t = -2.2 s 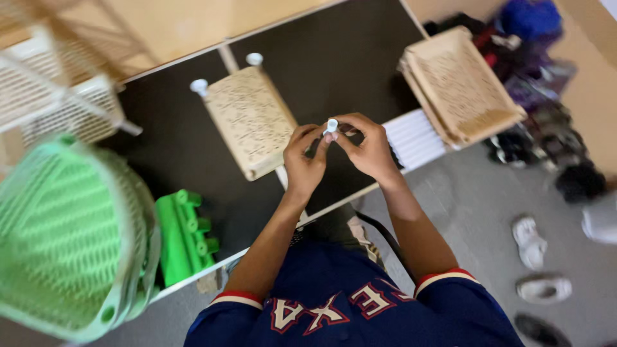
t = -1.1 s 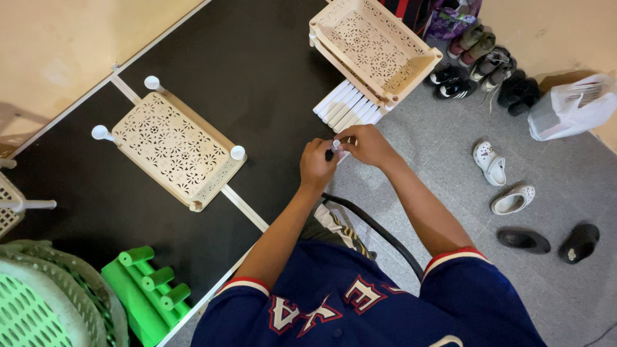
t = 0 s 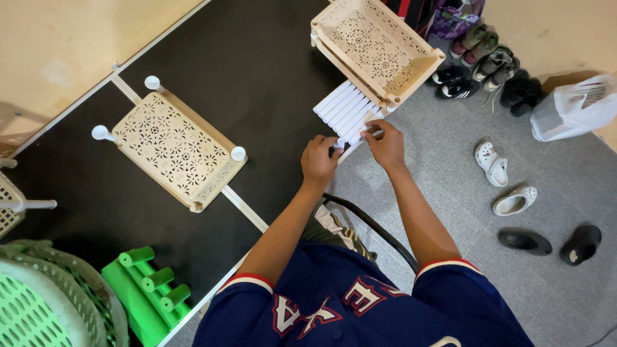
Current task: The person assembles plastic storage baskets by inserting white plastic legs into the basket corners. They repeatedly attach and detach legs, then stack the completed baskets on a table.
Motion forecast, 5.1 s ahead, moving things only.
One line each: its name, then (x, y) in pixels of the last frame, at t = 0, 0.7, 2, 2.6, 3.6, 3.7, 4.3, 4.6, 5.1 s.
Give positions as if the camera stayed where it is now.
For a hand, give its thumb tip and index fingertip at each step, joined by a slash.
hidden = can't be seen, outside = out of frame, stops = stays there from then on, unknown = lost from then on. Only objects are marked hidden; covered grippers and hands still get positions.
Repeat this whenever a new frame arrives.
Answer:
beige perforated plastic basket: (174, 149) (174, 149) (168, 156) (148, 146) (115, 145) (112, 148) (149, 153) (159, 154) (163, 162)
short white plastic foot: (238, 153) (238, 153) (238, 153) (197, 148) (188, 148) (185, 143) (187, 128) (188, 124) (193, 136)
left hand: (341, 151)/(336, 141) (340, 151)/(335, 141) (183, 226)/(144, 227) (160, 215)/(154, 203) (121, 231)/(106, 215) (120, 229)/(107, 216) (146, 219)/(144, 210) (161, 221)/(163, 215) (153, 221)/(161, 224)
right hand: (361, 135)/(366, 127) (365, 130)/(368, 124) (211, 190)/(204, 179) (156, 209)/(154, 192) (140, 222)/(117, 207) (137, 221)/(104, 207) (124, 203)/(110, 197) (129, 192)/(116, 186) (147, 195)/(137, 183)

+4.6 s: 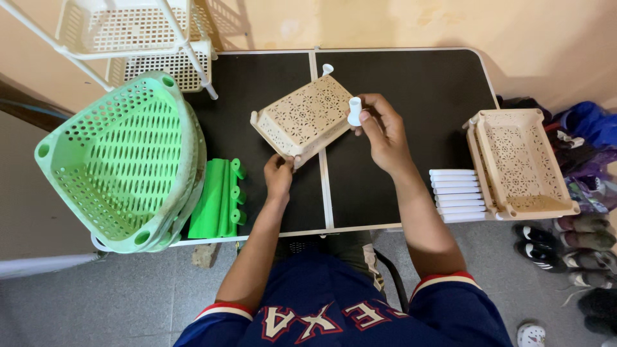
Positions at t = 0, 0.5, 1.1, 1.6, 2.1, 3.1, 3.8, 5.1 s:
short white plastic foot: (355, 111) (347, 121) (342, 130) (435, 161) (445, 190) (447, 192) hidden (430, 197)
left hand: (291, 155)/(292, 153) (290, 151)/(283, 159) (342, 133)/(342, 120) (441, 159)/(445, 149) (428, 195)/(446, 184) (427, 203)/(444, 189) (363, 157)/(373, 143) (294, 152)/(267, 138)
right hand: (361, 111)/(352, 104) (350, 124)/(351, 113) (348, 133)/(348, 118) (447, 156)/(449, 152) (454, 190)/(454, 184) (448, 196)/(451, 190) (384, 160)/(386, 154) (344, 130)/(339, 132)

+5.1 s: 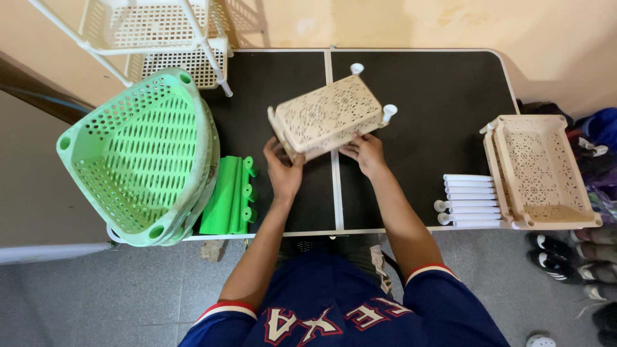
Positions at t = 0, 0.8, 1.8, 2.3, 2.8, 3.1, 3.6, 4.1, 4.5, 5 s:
beige perforated plastic basket: (326, 118) (313, 88) (318, 64) (319, 58) (313, 71) (315, 105) (314, 118) (311, 118) (316, 114) (316, 114)
short white plastic foot: (389, 113) (389, 113) (341, 157) (337, 148) (341, 148) (358, 132) (352, 139) (337, 141) (347, 139) (440, 162)
left hand: (302, 155)/(276, 139) (284, 122)/(293, 116) (332, 143)/(332, 130) (331, 139)/(329, 124) (320, 133)/(320, 120) (308, 139)/(314, 131) (308, 151)/(308, 146) (315, 149)/(287, 132) (344, 140)/(344, 131) (435, 161)/(438, 155)
right hand: (355, 132)/(349, 134) (364, 144)/(349, 142) (350, 144)/(346, 151) (336, 148)/(341, 153) (340, 156)/(340, 140) (354, 141)/(357, 123) (348, 145)/(353, 131) (337, 145)/(339, 130) (346, 146)/(351, 132) (445, 162)/(448, 156)

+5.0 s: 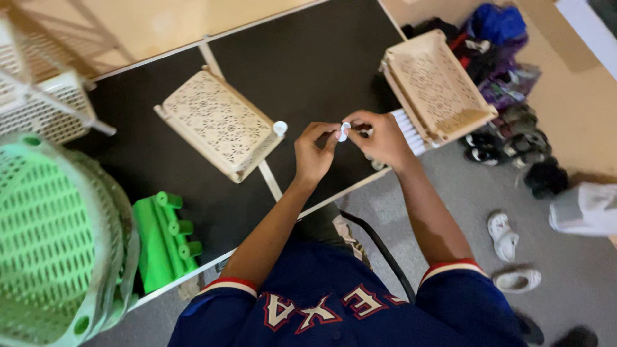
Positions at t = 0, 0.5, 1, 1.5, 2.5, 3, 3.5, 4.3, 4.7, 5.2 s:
beige perforated plastic basket: (219, 123) (219, 123) (219, 123) (219, 123) (219, 123) (214, 126) (209, 123) (191, 112) (192, 105) (196, 113)
short white plastic foot: (344, 131) (367, 138) (365, 142) (364, 143) (365, 148) stops
short white plastic foot: (280, 128) (280, 128) (280, 128) (280, 128) (280, 128) (280, 128) (280, 128) (247, 149) (246, 153) (254, 146)
left hand: (338, 133)/(338, 126) (363, 159)/(366, 134) (361, 163)/(364, 138) (357, 159)/(360, 137) (212, 180)/(202, 166) (228, 184)/(193, 176) (193, 173)/(155, 165) (214, 168)/(203, 148) (214, 170)/(204, 149) (208, 171)/(197, 149)
right hand: (346, 131)/(347, 124) (375, 138)/(372, 130) (374, 140)/(371, 135) (372, 135)/(370, 127) (230, 164)/(223, 158) (259, 123)/(258, 126) (259, 137)/(253, 138) (232, 140)/(248, 161) (227, 155)/(244, 162) (245, 167)/(229, 152)

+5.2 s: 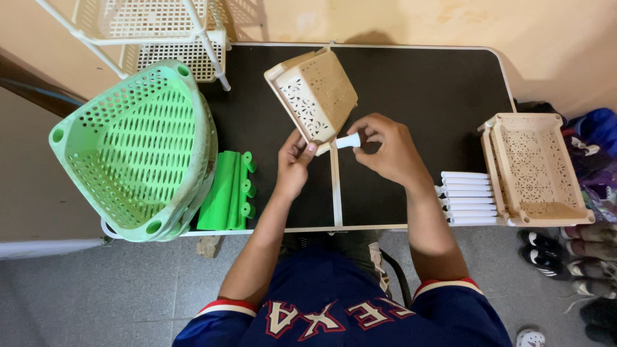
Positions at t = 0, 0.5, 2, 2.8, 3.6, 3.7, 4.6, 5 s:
beige perforated plastic basket: (312, 96) (317, 110) (316, 116) stops
short white plastic foot: (348, 142) (354, 134) (352, 123) (463, 169) (452, 175) (453, 175) (441, 177) (435, 179)
left hand: (314, 143)/(313, 122) (308, 147)/(310, 137) (348, 127)/(349, 113) (448, 178)/(462, 162) (434, 194)/(449, 170) (433, 194)/(447, 170) (408, 162)/(421, 139) (317, 131)/(318, 112)
right hand: (353, 150)/(349, 132) (351, 144)/(348, 126) (352, 129)/(354, 114) (465, 171)/(466, 164) (453, 181)/(450, 172) (454, 181)/(452, 172) (437, 148)/(435, 143) (354, 136)/(354, 133)

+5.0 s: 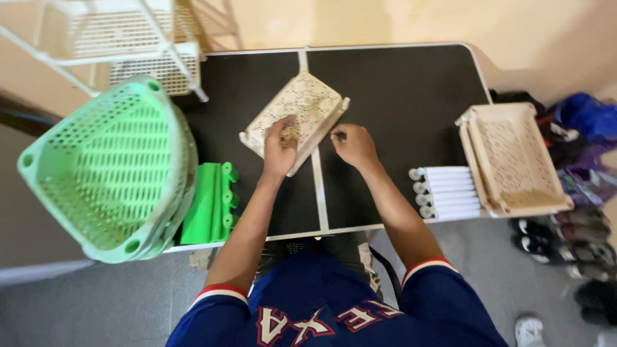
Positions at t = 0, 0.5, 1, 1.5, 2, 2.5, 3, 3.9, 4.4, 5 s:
beige perforated plastic basket: (297, 119) (301, 119) (314, 86) (299, 122) (292, 103) (286, 85) (291, 74) (391, 96) (528, 153) (547, 160)
left hand: (294, 135)/(293, 116) (275, 145)/(255, 124) (278, 132)/(263, 115) (238, 110)/(273, 110) (249, 120)/(248, 100) (260, 120)/(250, 101) (261, 134)/(244, 106) (361, 141)/(358, 125) (481, 188)/(499, 166) (529, 196)/(537, 168)
right hand: (333, 137)/(333, 134) (319, 145)/(317, 147) (337, 123)/(340, 114) (348, 112)/(346, 108) (344, 112)/(346, 92) (343, 106)/(347, 86) (338, 113)/(345, 87) (442, 138)/(462, 110) (592, 193)/(614, 177) (608, 190)/outside

